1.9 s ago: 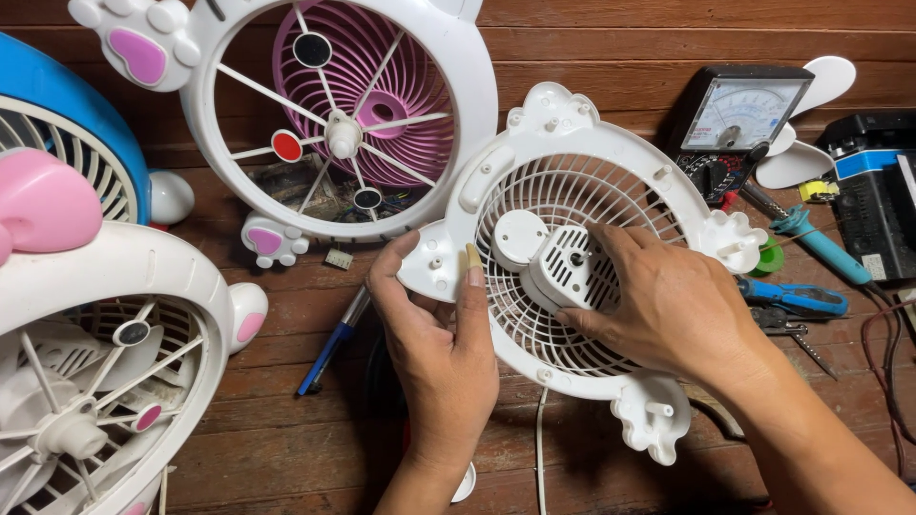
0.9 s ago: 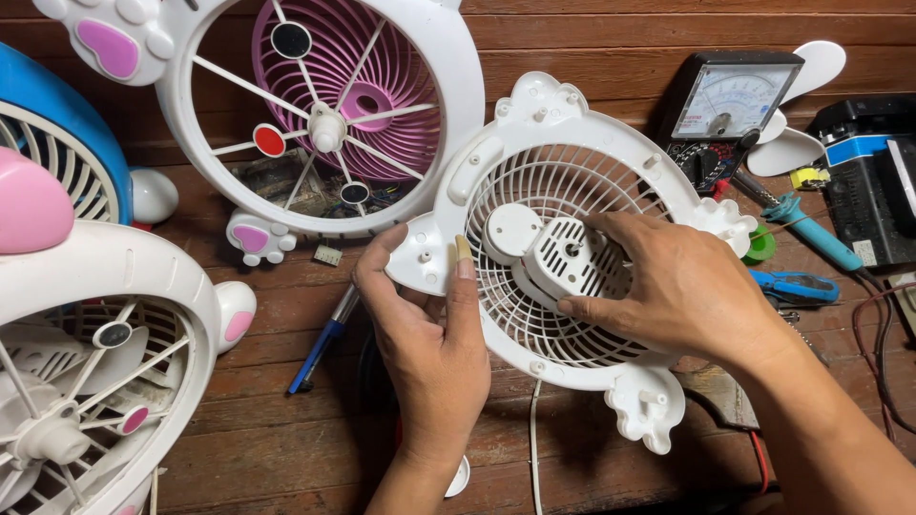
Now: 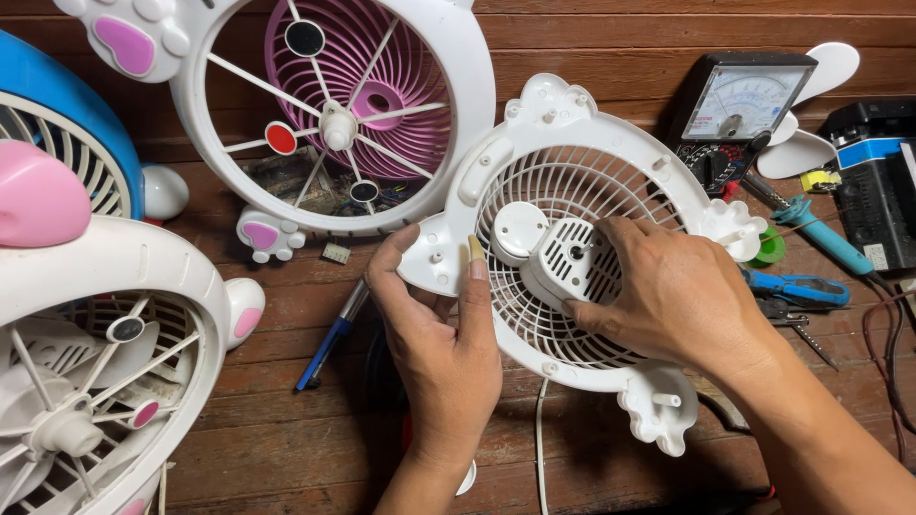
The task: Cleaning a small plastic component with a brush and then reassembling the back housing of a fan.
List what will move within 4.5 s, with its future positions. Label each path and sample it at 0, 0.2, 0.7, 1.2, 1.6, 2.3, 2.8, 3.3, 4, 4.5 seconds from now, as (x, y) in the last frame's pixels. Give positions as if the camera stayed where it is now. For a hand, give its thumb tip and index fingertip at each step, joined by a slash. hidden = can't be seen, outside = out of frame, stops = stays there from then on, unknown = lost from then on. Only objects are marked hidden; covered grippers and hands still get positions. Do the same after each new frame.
white slotted motor cover: (568, 262) (569, 262) (568, 264) (571, 267) (580, 268) (578, 269) (588, 275) (589, 275) (593, 279) (608, 281)
left hand: (474, 263)/(419, 236) (475, 267)/(418, 237) (480, 270)/(430, 244) (530, 330)/(598, 237) (567, 311)/(599, 224) (561, 313)/(594, 227) (563, 314)/(606, 231) (573, 311)/(612, 230) (572, 321)/(619, 234) (597, 328)/(624, 224)
right hand: (576, 310)/(609, 238) (573, 313)/(607, 231) (569, 316)/(583, 206) (570, 321)/(616, 258) (573, 329)/(611, 246) (575, 327)/(616, 243) (671, 299)/(703, 215) (709, 287)/(745, 208) (713, 299)/(741, 222) (705, 348)/(702, 326)

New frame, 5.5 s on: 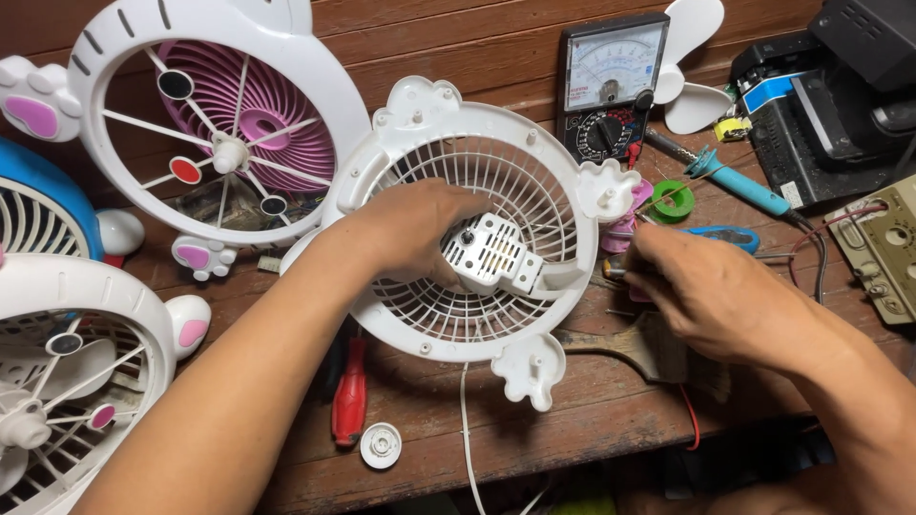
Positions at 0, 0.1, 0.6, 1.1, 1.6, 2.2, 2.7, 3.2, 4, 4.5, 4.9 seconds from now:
small metal screw: hidden (636, 256) (661, 168) (534, 208) (482, 207) (482, 213) (483, 221) hidden hidden hidden hidden
right hand: (643, 282)/(650, 280) (641, 269)/(653, 261) (686, 166)/(678, 154) (554, 214)/(539, 202) (481, 217)/(482, 194) (502, 225)/(490, 205) (524, 251)/(489, 232) (519, 233)/(505, 231) (616, 317)/(629, 293) (608, 307)/(626, 293) (640, 221)/(641, 189)

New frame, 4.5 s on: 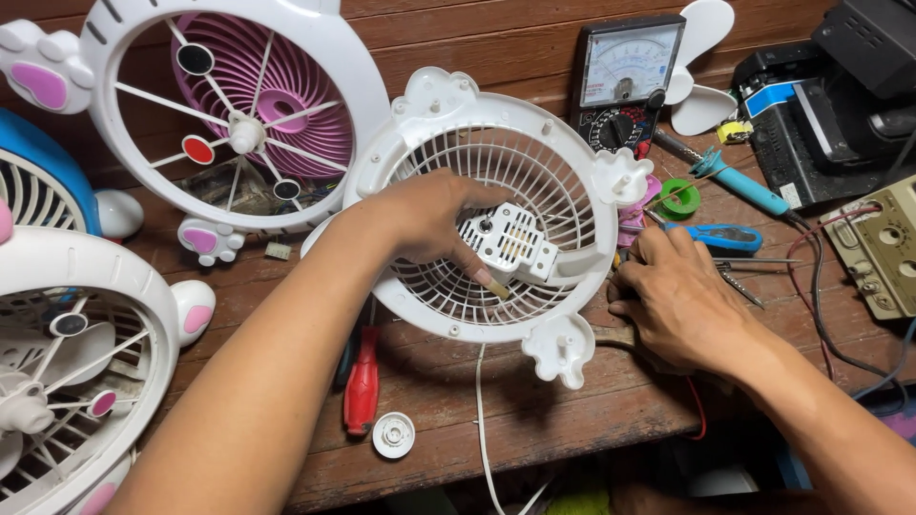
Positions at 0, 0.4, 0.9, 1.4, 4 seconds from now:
small metal screw: hidden (649, 218) (483, 247) hidden hidden
right hand: (616, 302)/(634, 288) (663, 215)/(664, 183) (495, 254)/(498, 239) (494, 254)/(495, 257) unknown

